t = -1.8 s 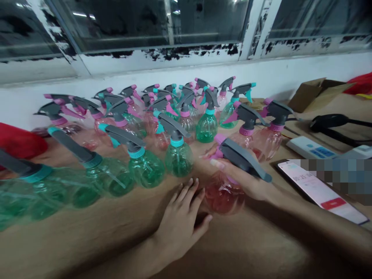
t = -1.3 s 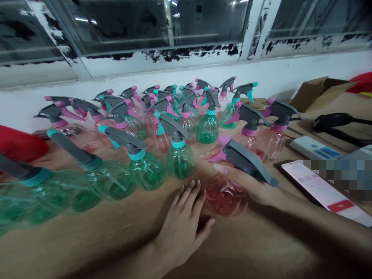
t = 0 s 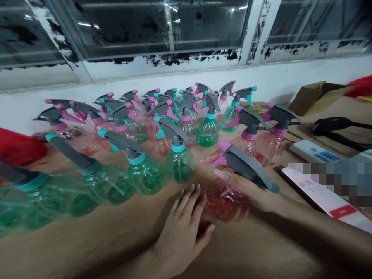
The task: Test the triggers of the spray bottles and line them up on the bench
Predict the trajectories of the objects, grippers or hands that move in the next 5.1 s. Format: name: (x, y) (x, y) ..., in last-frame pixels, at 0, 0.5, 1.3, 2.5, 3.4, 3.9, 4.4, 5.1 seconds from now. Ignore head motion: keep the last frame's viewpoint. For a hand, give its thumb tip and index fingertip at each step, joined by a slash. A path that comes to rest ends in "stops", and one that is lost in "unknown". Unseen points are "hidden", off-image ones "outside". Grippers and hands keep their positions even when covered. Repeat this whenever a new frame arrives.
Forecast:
pink spray bottle: (231, 187) (230, 187) (234, 189) (233, 188) (232, 188) (234, 190) (234, 191) (216, 161)
right hand: (217, 176)/(209, 164) (216, 176)/(210, 164) (219, 172)/(221, 183) (221, 176)/(211, 168) (219, 173)/(216, 175) (223, 182)/(221, 186) (232, 201)/(231, 176) (216, 169)/(219, 152)

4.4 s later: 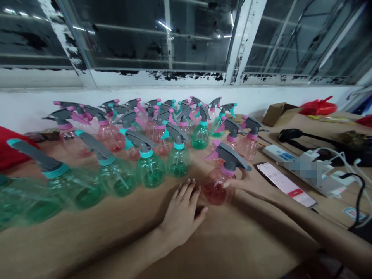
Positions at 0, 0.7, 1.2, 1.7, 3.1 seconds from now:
pink spray bottle: (222, 177) (209, 157) (203, 149) stops
pink spray bottle: (231, 139) (231, 139) (231, 139) (231, 139) (255, 207)
left hand: (204, 207)/(200, 189) (202, 207)/(199, 193) (202, 208)/(199, 193) (200, 204)/(200, 188) (246, 237)/(233, 190)
right hand: (221, 183)/(220, 166) (209, 163)/(211, 150) (206, 156)/(208, 141) (235, 128)/(240, 119) (241, 201)/(241, 177)

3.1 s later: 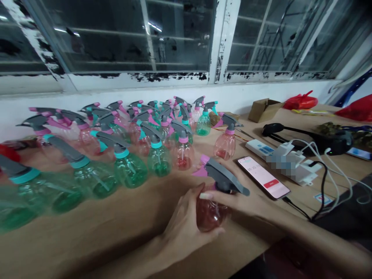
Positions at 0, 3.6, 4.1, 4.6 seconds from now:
pink spray bottle: (214, 200) (173, 177) (169, 170) (174, 171)
left hand: (218, 230)/(206, 186) (171, 227)/(171, 196) stops
right hand: (203, 196)/(204, 173) (177, 173)/(171, 175) (171, 166)/(173, 173) (174, 168)/(169, 172)

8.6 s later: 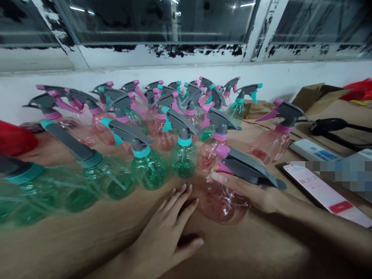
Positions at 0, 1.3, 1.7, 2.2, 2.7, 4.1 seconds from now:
pink spray bottle: (230, 189) (228, 186) (227, 186) (227, 186) (227, 184) (251, 183)
left hand: (200, 239)/(198, 202) (199, 238)/(198, 201) (199, 236)/(198, 201) (199, 230)/(197, 199) (196, 223)/(197, 198) (197, 221)/(197, 198)
right hand: (215, 178)/(212, 179) (209, 178)/(203, 178) (211, 178)/(202, 178) (210, 175)/(202, 162) (211, 177)/(203, 165) (249, 207)/(242, 169)

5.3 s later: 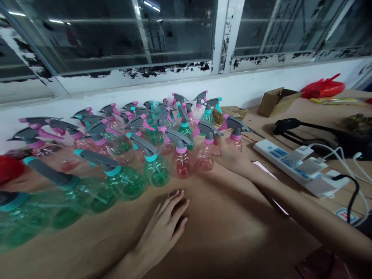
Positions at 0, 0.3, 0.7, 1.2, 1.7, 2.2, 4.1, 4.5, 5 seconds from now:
pink spray bottle: (234, 140) (234, 140) (234, 140) (240, 151) (248, 166) (193, 240) (176, 202) (177, 202) (179, 203)
left hand: (183, 217)/(190, 202) (184, 215)/(192, 203) (184, 215)/(192, 202) (188, 213)/(196, 202) (190, 221)/(199, 207) outside/(183, 212) (171, 245)/(170, 211) stops

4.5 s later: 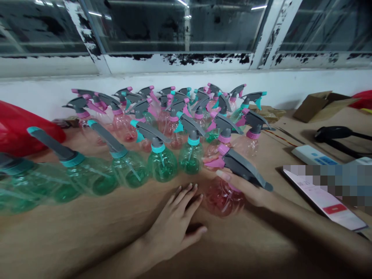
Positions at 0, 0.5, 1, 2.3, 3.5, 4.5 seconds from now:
right hand: (217, 175)/(210, 163) (216, 173)/(209, 174) (217, 173)/(205, 169) unknown

